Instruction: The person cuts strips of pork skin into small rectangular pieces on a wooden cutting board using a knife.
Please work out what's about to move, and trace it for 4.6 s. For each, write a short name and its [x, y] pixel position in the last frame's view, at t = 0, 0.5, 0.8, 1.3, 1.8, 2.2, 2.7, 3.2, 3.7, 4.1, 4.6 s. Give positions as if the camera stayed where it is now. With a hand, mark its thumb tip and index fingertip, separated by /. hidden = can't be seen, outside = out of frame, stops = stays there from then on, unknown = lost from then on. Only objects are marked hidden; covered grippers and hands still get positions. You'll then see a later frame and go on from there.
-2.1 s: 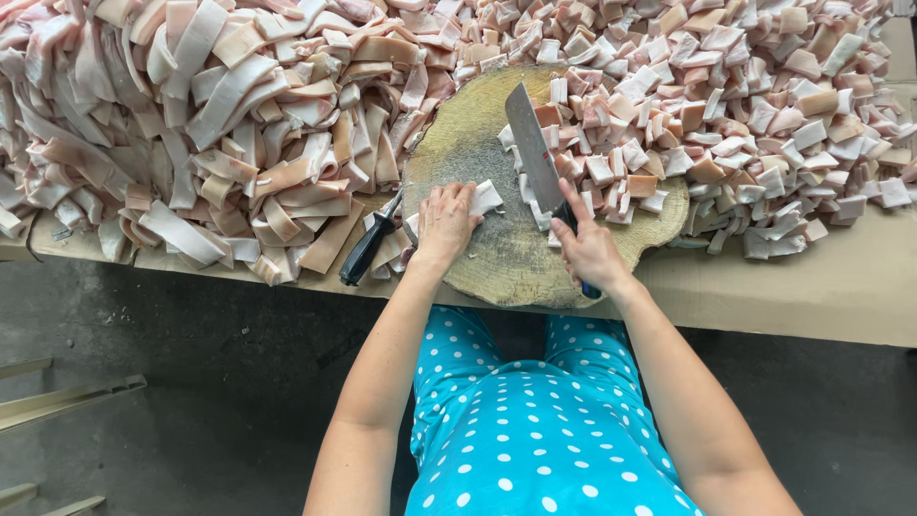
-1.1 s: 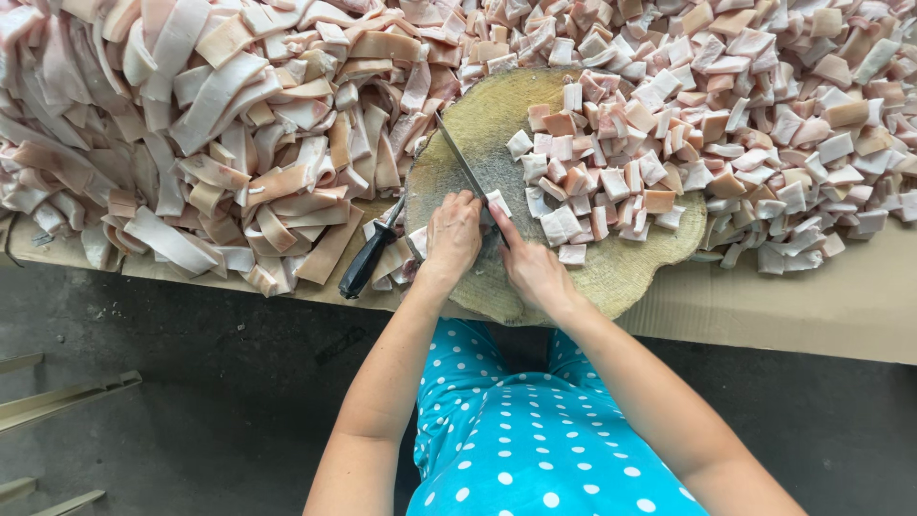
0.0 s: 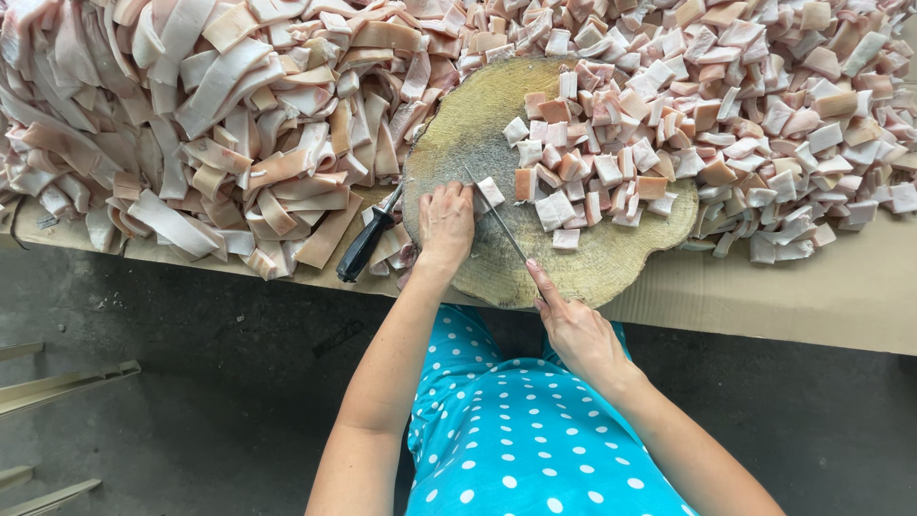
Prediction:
kitchen knife with blue-black handle: [512, 241] [478, 185] [462, 162] [517, 174] [506, 219] [519, 228] [512, 248] [479, 192] [480, 190] [506, 238] [470, 181]
pale pork skin strip: [451, 209] [457, 212] [453, 212] [450, 208] [469, 228] [464, 203] [459, 205] [461, 208] [459, 206] [465, 207] [464, 216]
left hand: [464, 202]/[467, 193] [479, 218]/[477, 200] [479, 219]/[477, 196] [463, 228]/[452, 184] [477, 246]/[470, 211] [476, 217]/[467, 184] [463, 203]/[466, 192] [474, 223]/[475, 199] [469, 213]/[463, 191] [467, 223]/[463, 193] [472, 230]/[466, 198]
right hand: [537, 306]/[536, 258] [507, 251]/[504, 202] [490, 221]/[485, 173] [534, 236]/[544, 187] [527, 278]/[526, 229] [544, 281]/[559, 275] [535, 307]/[552, 301] [509, 247]/[525, 237] [503, 236]/[521, 233] [535, 284]/[542, 304] [496, 229]/[515, 228]

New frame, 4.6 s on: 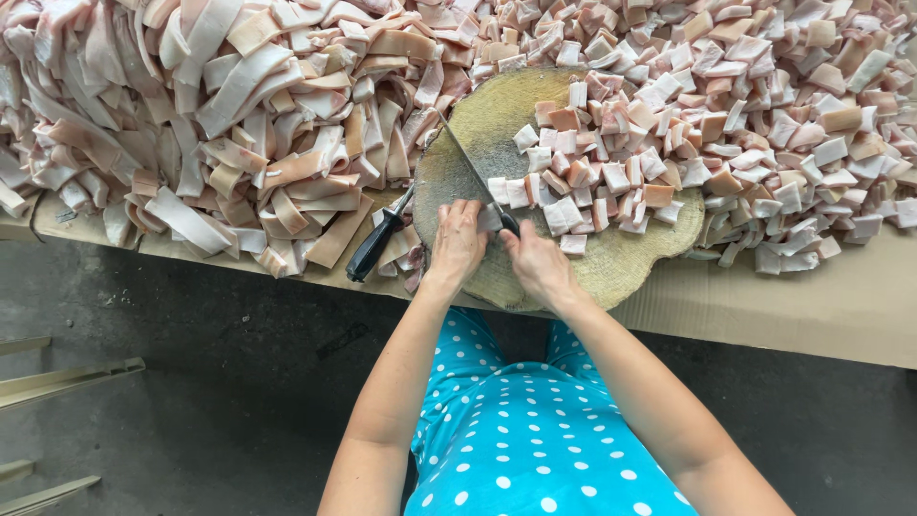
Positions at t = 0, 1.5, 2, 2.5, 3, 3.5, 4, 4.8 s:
kitchen knife with blue-black handle: [484, 188] [473, 185] [497, 216] [520, 196] [505, 240] [494, 240] [455, 177] [490, 204]
pale pork skin strip: [477, 222] [468, 211] [474, 209] [466, 204] [468, 208] [471, 211] [471, 212] [492, 225]
left hand: [484, 236]/[479, 205] [476, 220]/[474, 197] [477, 222]/[476, 198] [456, 226]/[449, 184] [469, 223]/[459, 198] [459, 217]/[463, 207] [468, 224]/[470, 210] [497, 240]/[485, 214]
right hand: [508, 236]/[526, 236] [498, 221]/[503, 225] [525, 254]/[526, 266] [551, 226]/[537, 256] [536, 278]/[538, 289] [526, 281]/[530, 293] [485, 220]/[492, 230] [516, 239]/[520, 256]

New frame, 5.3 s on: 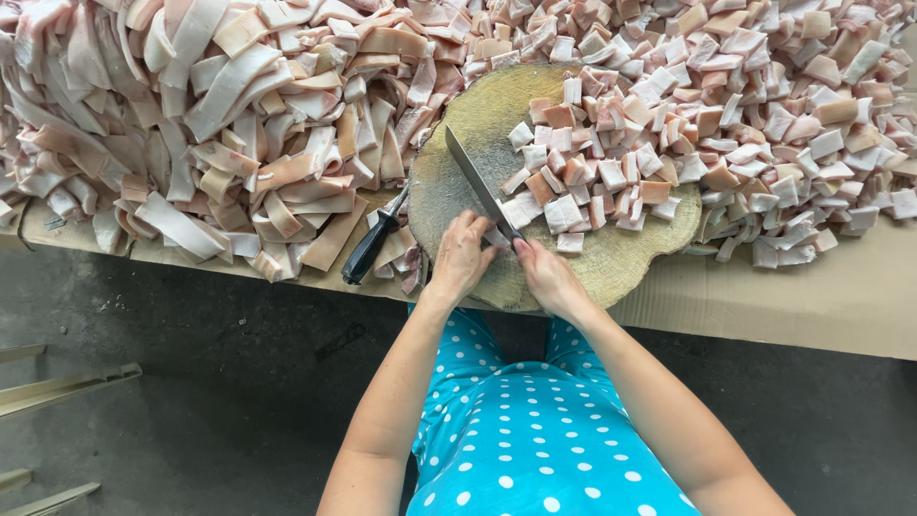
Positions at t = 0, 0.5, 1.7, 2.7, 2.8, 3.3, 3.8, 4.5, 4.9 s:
kitchen knife with blue-black handle: [490, 204] [540, 170] [455, 216] [524, 199] [522, 202] [528, 204] [548, 211] [528, 230] [502, 170]
pinkish pork skin strip with pointed end: hidden hidden hidden [436, 177] [462, 178] [464, 203] [479, 211] [474, 214] [473, 217]
left hand: [497, 251]/[492, 224] [531, 239]/[504, 191] [374, 238]/[370, 220] [441, 165]/[454, 180] [470, 170]/[453, 161] [454, 206]/[460, 190] [502, 216]/[511, 187] [494, 210]/[500, 203] [503, 214]/[505, 205]
right hand: [522, 241]/[522, 250] [564, 232]/[575, 229] [484, 251]/[495, 263] [544, 239]/[545, 258] [548, 241]/[548, 261] [555, 241]/[559, 256] [579, 252]/[577, 274] [553, 276]/[559, 285] [529, 216]/[533, 222]

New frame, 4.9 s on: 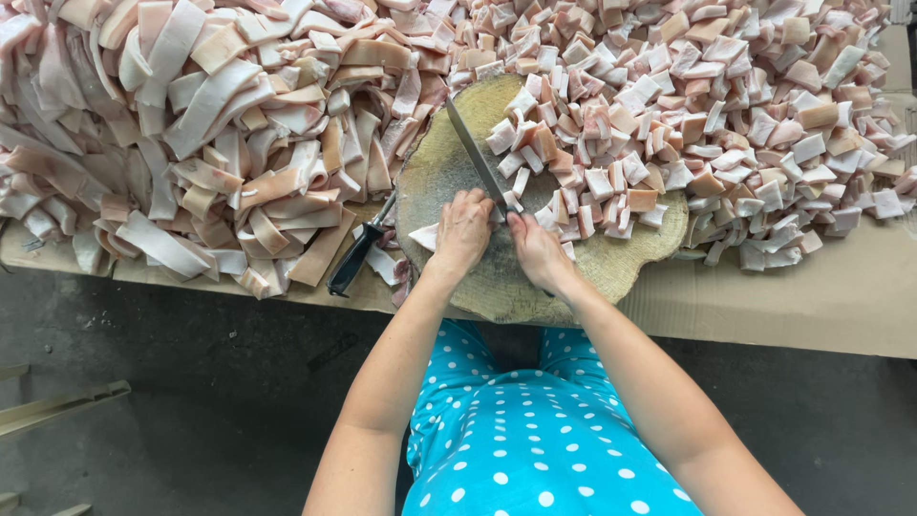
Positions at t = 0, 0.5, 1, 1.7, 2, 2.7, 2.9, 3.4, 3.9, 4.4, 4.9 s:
kitchen knife with blue-black handle: [487, 178] [509, 182] [469, 231] [505, 218] [517, 223] [539, 225] [529, 242] [516, 216] [511, 171] [522, 223] [514, 202]
pinkish pork skin strip with pointed end: [460, 225] [459, 225] [459, 225] [459, 225] [459, 225] [486, 211] [480, 213] [483, 216] [482, 222] [478, 216] [468, 207]
white rectangular pork skin strip: [383, 265] [383, 265] [370, 255] [353, 230] [440, 169] [433, 197] [433, 197] [433, 197] [433, 197] [405, 174] [397, 192]
left hand: [490, 221]/[491, 212] [369, 234]/[369, 221] [399, 270]/[389, 256] [346, 230]/[341, 222] [421, 180]/[422, 170] [493, 226]/[482, 197] [497, 220]/[490, 195] [490, 212]/[496, 206] [496, 217]/[485, 198] [424, 189]/[409, 159] [481, 207]/[476, 191]
right hand: [516, 222]/[520, 228] [541, 223]/[535, 246] [507, 273]/[513, 292] [535, 262]/[542, 279] [545, 262]/[549, 284] [567, 269]/[570, 289] [558, 290]/[562, 307] [536, 260]/[544, 266] [536, 196]/[534, 224] [549, 266]/[548, 282] [540, 245]/[543, 245]

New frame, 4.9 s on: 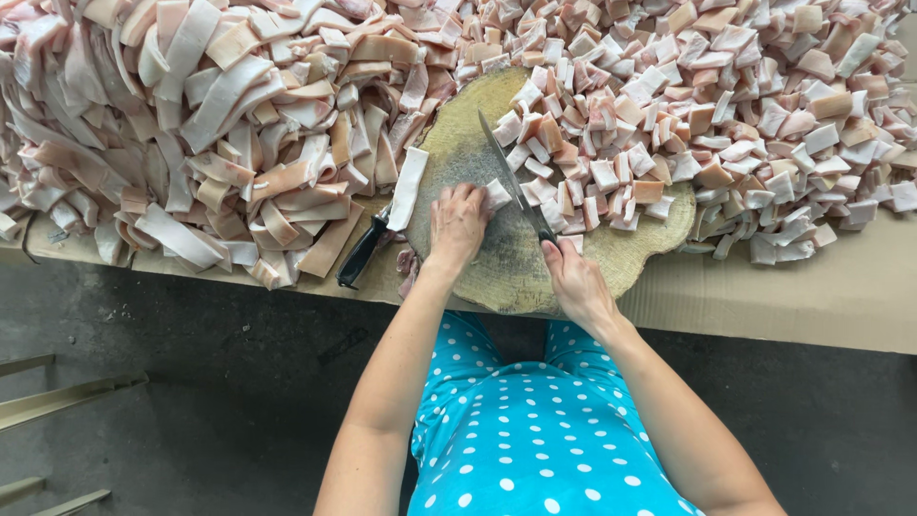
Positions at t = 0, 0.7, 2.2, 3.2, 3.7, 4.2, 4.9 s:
kitchen knife with blue-black handle: [521, 201] [511, 233] [514, 232] [511, 216] [523, 235] [507, 236] [489, 161]
left hand: [488, 206]/[483, 191] [482, 221]/[486, 213] [480, 214]/[485, 207] [455, 200]/[441, 186] [462, 176]/[470, 176] [465, 184]/[470, 180] [466, 190]/[475, 186]
right hand: [548, 244]/[551, 244] [538, 277]/[546, 285] [544, 275]/[551, 280] [541, 259]/[548, 269] [551, 283]/[558, 299] [531, 279]/[539, 288] [514, 177]/[514, 207]

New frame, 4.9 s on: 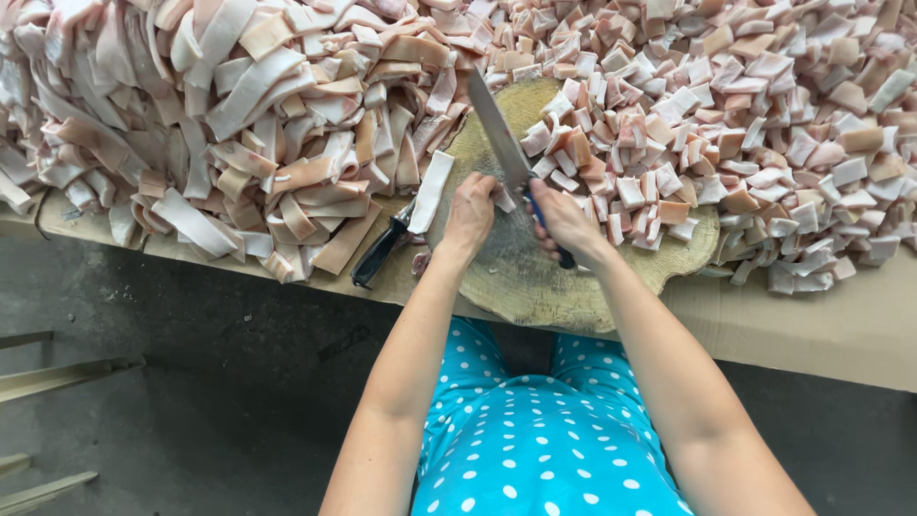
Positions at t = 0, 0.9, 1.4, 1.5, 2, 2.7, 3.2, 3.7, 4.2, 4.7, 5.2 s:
kitchen knife with blue-black handle: [514, 165] [555, 218] [549, 222] [540, 230] [520, 212] [551, 200] [520, 247] [478, 162] [523, 227] [505, 241] [482, 175]
white rectangular pork skin strip: [431, 192] [448, 181] [494, 201] [490, 202] [483, 204] [468, 212] [467, 209] [469, 208] [468, 211] [472, 208] [482, 216]
left hand: [488, 192]/[497, 188] [447, 184]/[445, 179] [499, 213]/[493, 177] [496, 205]/[495, 187] [493, 212]/[498, 199] [473, 225]/[467, 191] [472, 209]/[480, 200] [487, 220]/[489, 205] [469, 221]/[462, 202] [470, 208]/[477, 204] [486, 214]/[488, 212]
right hand: [539, 182]/[535, 212] [581, 261]/[581, 272] [575, 267]/[575, 282] [565, 271]/[568, 285] [538, 250]/[544, 254] [572, 246]/[569, 263] [545, 286]/[555, 297] [500, 197]/[508, 212] [556, 267]/[560, 283] [527, 282]/[537, 290] [502, 198]/[508, 223]

